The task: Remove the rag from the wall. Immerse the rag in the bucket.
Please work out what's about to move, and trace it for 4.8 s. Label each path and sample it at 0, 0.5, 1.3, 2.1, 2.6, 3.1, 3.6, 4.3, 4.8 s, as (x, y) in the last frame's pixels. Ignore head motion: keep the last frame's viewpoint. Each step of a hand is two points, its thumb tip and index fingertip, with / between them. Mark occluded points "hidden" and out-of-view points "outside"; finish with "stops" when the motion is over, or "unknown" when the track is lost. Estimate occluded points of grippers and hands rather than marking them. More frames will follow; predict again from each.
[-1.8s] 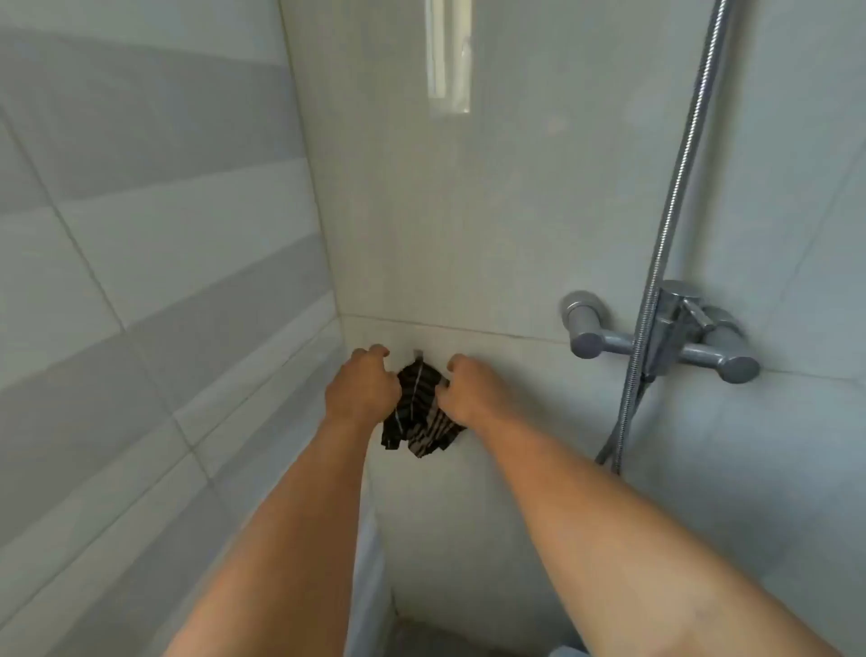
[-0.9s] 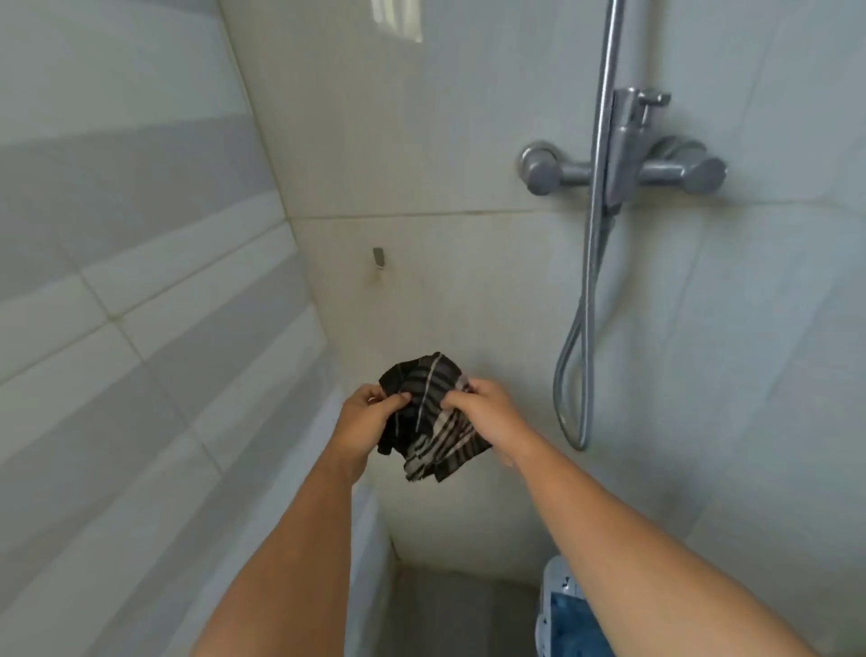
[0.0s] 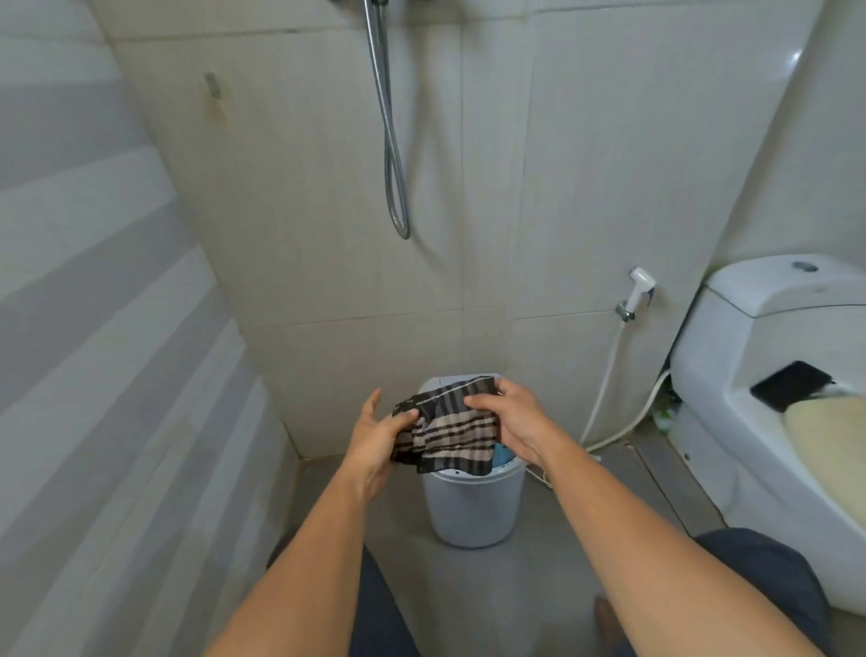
dark plaid rag: (452, 427) (476, 427) (468, 435) (467, 404) (473, 410) (480, 415) (476, 424) (483, 471) (461, 404)
left hand: (421, 416)/(384, 396) (466, 408)/(451, 378) (444, 422)/(441, 418) (442, 403)/(458, 391) (452, 403)/(449, 399) (450, 399)/(450, 402) (473, 447)/(463, 419) (467, 467)/(458, 425) (420, 426)/(406, 425)
right hand: (463, 407)/(464, 395) (491, 413)/(490, 393) (483, 427)/(492, 419) (483, 391)/(475, 395) (470, 391)/(471, 394) (491, 390)/(477, 398) (492, 411)/(495, 369) (479, 486)/(457, 469) (456, 388)/(456, 398)

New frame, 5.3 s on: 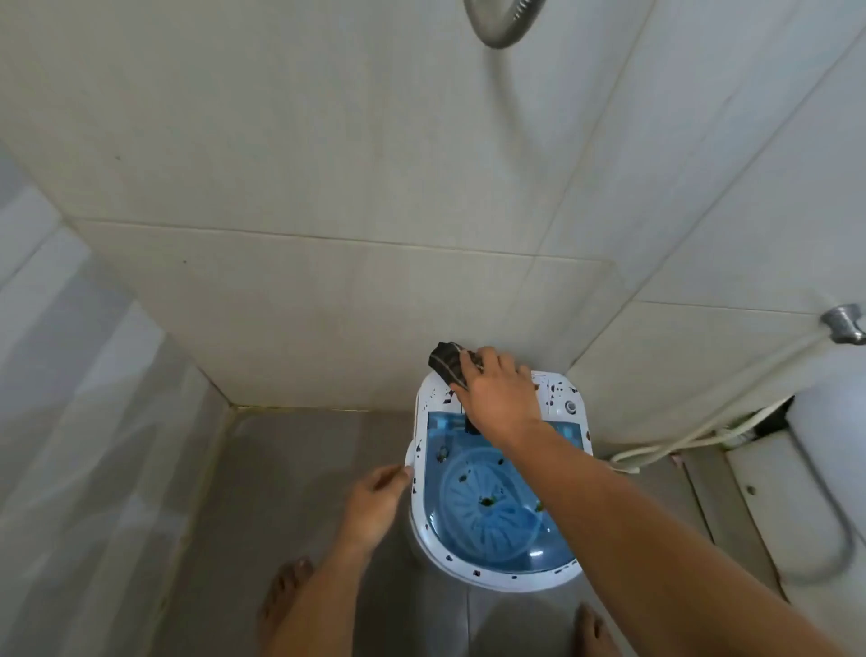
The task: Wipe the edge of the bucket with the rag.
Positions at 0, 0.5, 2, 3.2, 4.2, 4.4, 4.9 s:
dark plaid rag: (460, 370) (494, 358) (446, 384) (472, 376) (477, 413) (450, 366) (472, 349)
left hand: (411, 470)/(411, 472) (412, 463)/(417, 465) (407, 463)/(417, 452) (404, 469)/(419, 465) (405, 472)/(414, 462) stops
right hand: (456, 382)/(469, 349) (501, 360)/(500, 333) (447, 400)/(452, 373) (480, 390)/(475, 367) (483, 428)/(482, 403) (456, 383)/(455, 358) (488, 356)/(492, 351)

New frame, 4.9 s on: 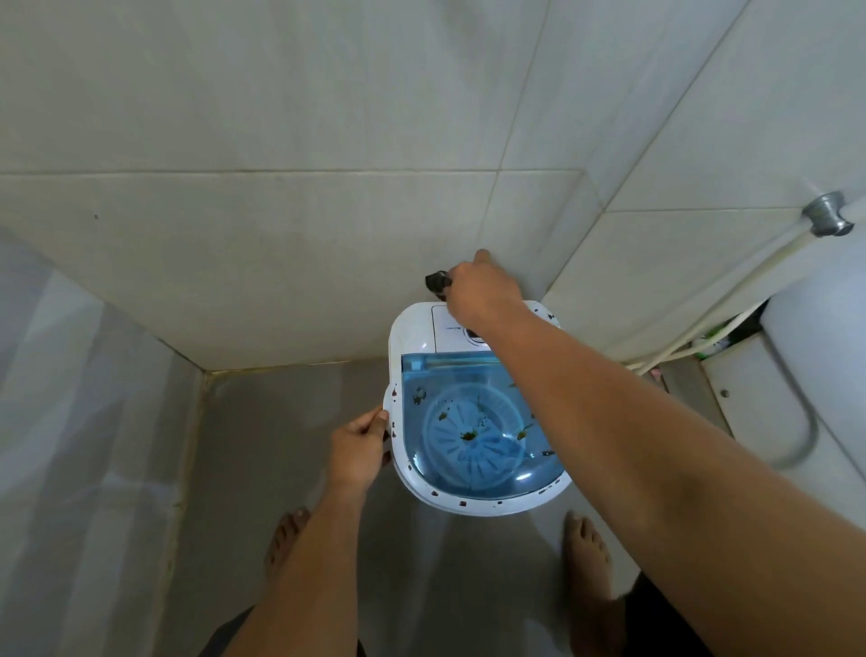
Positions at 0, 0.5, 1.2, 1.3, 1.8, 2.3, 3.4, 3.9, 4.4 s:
dark plaid rag: (441, 284) (544, 308) (522, 340) (520, 333) (518, 328) (519, 321) (547, 319) (551, 311) (569, 325)
right hand: (458, 290)/(463, 284) (550, 320)/(545, 298) (529, 365)/(521, 334) (533, 356)/(523, 328) (526, 353)/(517, 323) (530, 350)/(517, 311) (562, 346)/(547, 304) (567, 325)/(559, 308) (578, 339)/(567, 313)

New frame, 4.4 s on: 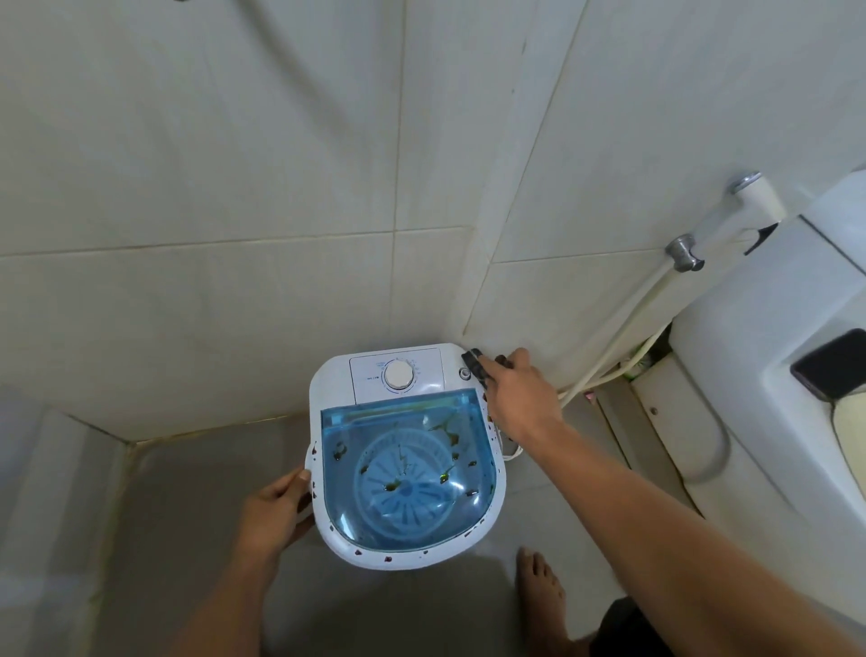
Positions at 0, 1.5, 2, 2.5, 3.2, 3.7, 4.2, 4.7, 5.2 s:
dark plaid rag: (483, 366) (422, 355) (469, 354) (466, 391) (496, 369) (503, 470) (487, 401) (508, 545) (474, 569)
right hand: (492, 379)/(481, 354) (442, 375)/(424, 349) (490, 378)/(481, 352) (475, 389)/(468, 374) (497, 361)/(481, 350) (503, 478)/(496, 439) (490, 400)/(486, 371) (505, 538)/(508, 495) (468, 588)/(479, 538)

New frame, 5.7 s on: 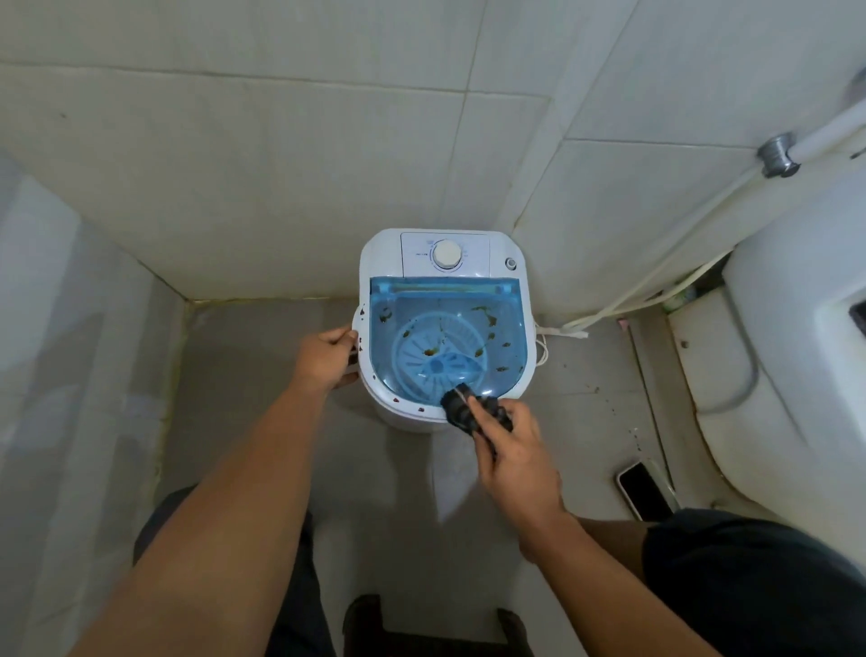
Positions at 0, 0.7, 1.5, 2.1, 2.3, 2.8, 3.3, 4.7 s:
dark plaid rag: (471, 410) (426, 401) (370, 399) (344, 340) (327, 289) (366, 443) (340, 315) (435, 312)
left hand: (355, 332)/(361, 328) (355, 335)/(360, 328) (332, 345)/(363, 341) (316, 318)/(363, 338) (296, 301)/(361, 338) (291, 300)/(358, 341) (290, 298)/(363, 336) (353, 336)/(358, 339)
right hand: (478, 439)/(471, 400) (438, 431)/(422, 397) (404, 437)/(363, 407) (367, 353)/(332, 340) (345, 289)/(320, 269) (389, 442)/(360, 436) (375, 337)/(349, 312) (445, 345)/(436, 305)

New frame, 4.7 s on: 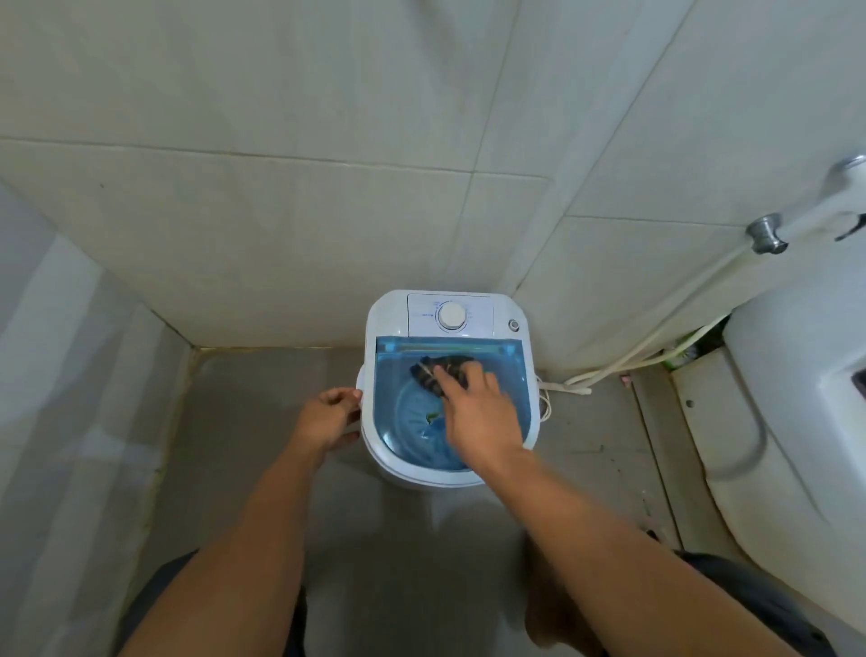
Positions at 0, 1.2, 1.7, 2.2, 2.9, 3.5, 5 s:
dark plaid rag: (440, 373) (437, 403) (459, 454) (498, 411) (494, 409) (385, 437) (525, 418)
right hand: (449, 406)/(440, 366) (441, 433)/(438, 397) (463, 489)/(455, 450) (498, 447)/(498, 415) (495, 448)/(493, 416) (404, 473)/(388, 441) (525, 437)/(532, 403)

